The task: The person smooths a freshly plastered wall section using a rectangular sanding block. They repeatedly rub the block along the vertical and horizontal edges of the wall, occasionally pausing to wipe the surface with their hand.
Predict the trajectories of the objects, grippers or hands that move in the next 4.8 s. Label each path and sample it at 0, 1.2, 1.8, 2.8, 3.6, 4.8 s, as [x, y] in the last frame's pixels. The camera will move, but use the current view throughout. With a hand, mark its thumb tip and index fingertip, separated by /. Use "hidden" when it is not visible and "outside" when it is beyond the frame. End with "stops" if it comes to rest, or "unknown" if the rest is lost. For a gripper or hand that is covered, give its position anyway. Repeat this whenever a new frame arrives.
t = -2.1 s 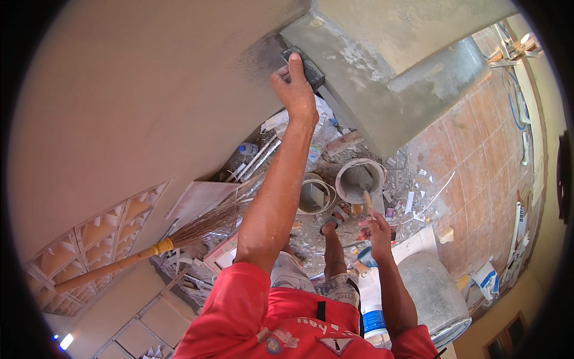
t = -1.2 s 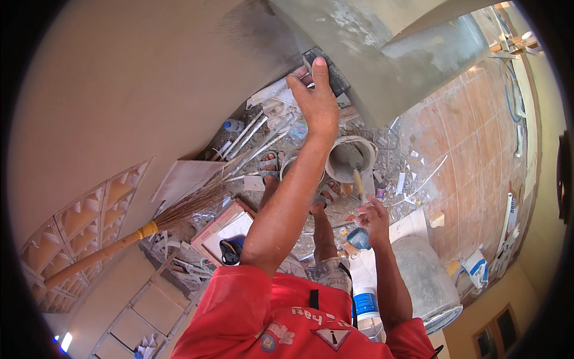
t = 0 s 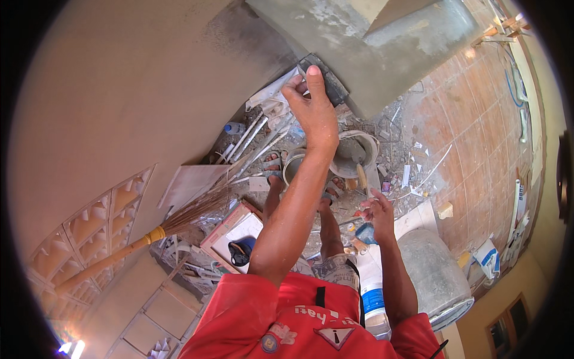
dark rectangular sanding block: [325, 80] [337, 69] [275, 83] [336, 105] [362, 102] [278, 8]
left hand: [308, 71]/[307, 82] [355, 91]/[326, 51] [277, 75]/[241, 69] [341, 106]/[308, 90] [364, 128]/[355, 81] [294, 18]/outside

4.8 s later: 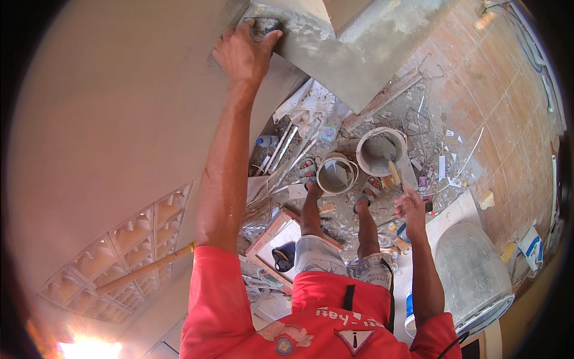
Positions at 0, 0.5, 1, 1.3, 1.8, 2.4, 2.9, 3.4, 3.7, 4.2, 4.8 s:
dark rectangular sanding block: [264, 30] [264, 37] [257, 37] [259, 38] [270, 46] [264, 27] [274, 33] [287, 38] [261, 18] [266, 19] [335, 95]
left hand: [280, 34]/[251, 24] [276, 40]/[251, 25] [272, 41]/[245, 31] [274, 40]/[246, 31] [281, 45]/[256, 27] [273, 36]/[252, 18] [283, 41]/[263, 20] [296, 49]/[277, 26] [270, 26]/[250, 11] [278, 28]/[257, 12] [350, 119]/[318, 83]

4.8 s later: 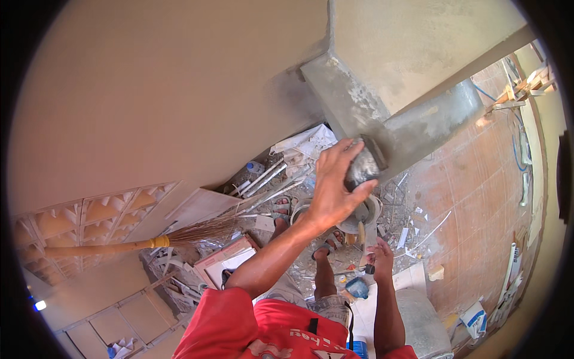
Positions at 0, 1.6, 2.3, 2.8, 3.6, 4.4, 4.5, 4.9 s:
dark rectangular sanding block: [364, 162] [341, 112] [349, 148] [327, 88] [315, 77] [343, 119] [348, 127] [344, 143]
left hand: [367, 184]/[357, 148] [355, 119]/[328, 110] [360, 147]/[334, 134] [334, 91]/[313, 90] [311, 72]/[306, 76] [351, 123]/[330, 116] [360, 131]/[337, 122] [355, 148]/[335, 141]
right hand: [375, 248]/[376, 240] [360, 263]/[361, 257] [360, 260]/[361, 254] [359, 258]/[360, 254] [357, 252]/[357, 247] [360, 256]/[360, 251] stops

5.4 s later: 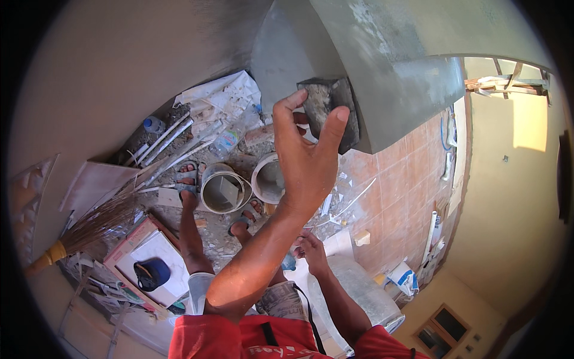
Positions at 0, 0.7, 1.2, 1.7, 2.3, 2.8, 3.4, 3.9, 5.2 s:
dark rectangular sanding block: [328, 112] [325, 114] [308, 56] [349, 58] [371, 122] [380, 77] [395, 157] [359, 274] [321, 47]
left hand: [346, 115]/[308, 101] [334, 111]/[302, 98] [325, 85]/[298, 30] [349, 81]/[348, 32] [358, 150]/[376, 101] [376, 109]/[380, 55] [374, 192]/[407, 128] [346, 308]/[380, 246] [264, 54]/[320, 53]
right hand: [301, 240]/[298, 232] [300, 238]/[295, 230] [298, 236]/[295, 227] [301, 237]/[298, 227] [300, 234]/[297, 224] [301, 234]/[298, 225] [317, 235]/[313, 224] [370, 255]/[347, 252] [331, 88]/[313, 45]

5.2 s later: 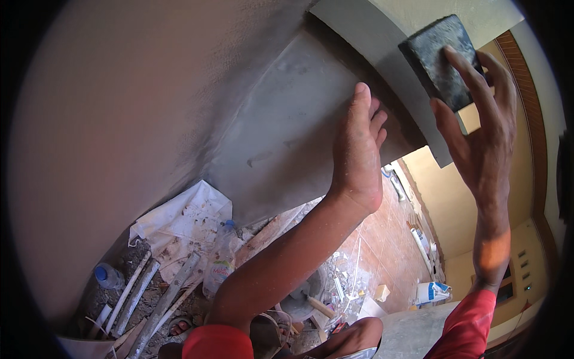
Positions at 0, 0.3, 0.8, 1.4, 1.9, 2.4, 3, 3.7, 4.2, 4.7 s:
dark rectangular sanding block: [442, 63] [388, 25] [452, 113] [377, 5] [404, 42] [401, 31] [481, 190] [353, 134] [302, 57] [304, 40]
left hand: [357, 85]/[359, 99] [351, 79]/[362, 95] [338, 65]/[360, 79] [291, 43]/[328, 54] [285, 36]/[327, 50] [291, 33]/[327, 48] [299, 25]/[330, 39] unknown
right hand: [442, 105]/[451, 58] [395, 56]/[387, 15] [450, 144]/[452, 101] [382, 35]/outside [409, 76]/[405, 34] [409, 70]/[406, 24] [462, 222]/[492, 186] [354, 168]/[341, 119] [323, 77]/[300, 50] [327, 58]/[305, 35]

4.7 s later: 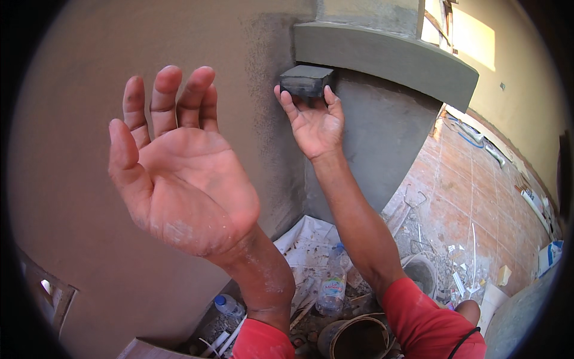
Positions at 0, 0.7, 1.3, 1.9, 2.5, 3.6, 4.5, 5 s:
dark rectangular sanding block: [307, 82] [333, 82] [371, 94] [413, 111] [499, 157] [446, 48] [423, 66] outside
left hand: [110, 137]/[141, 81] [127, 123]/[160, 68] [152, 107]/[192, 51] [185, 93]/[228, 37] [200, 80]/[236, 33] [213, 55]/[245, 46] [190, 89]/[216, 70] [177, 82]/[205, 61]
right hand: [328, 84]/[306, 77] [357, 88]/[332, 80] [400, 106]/[370, 88] [441, 126]/[411, 104] [496, 178]/[504, 149] [470, 75]/[435, 45] [455, 85]/[418, 71] [384, 15]/[353, 0]

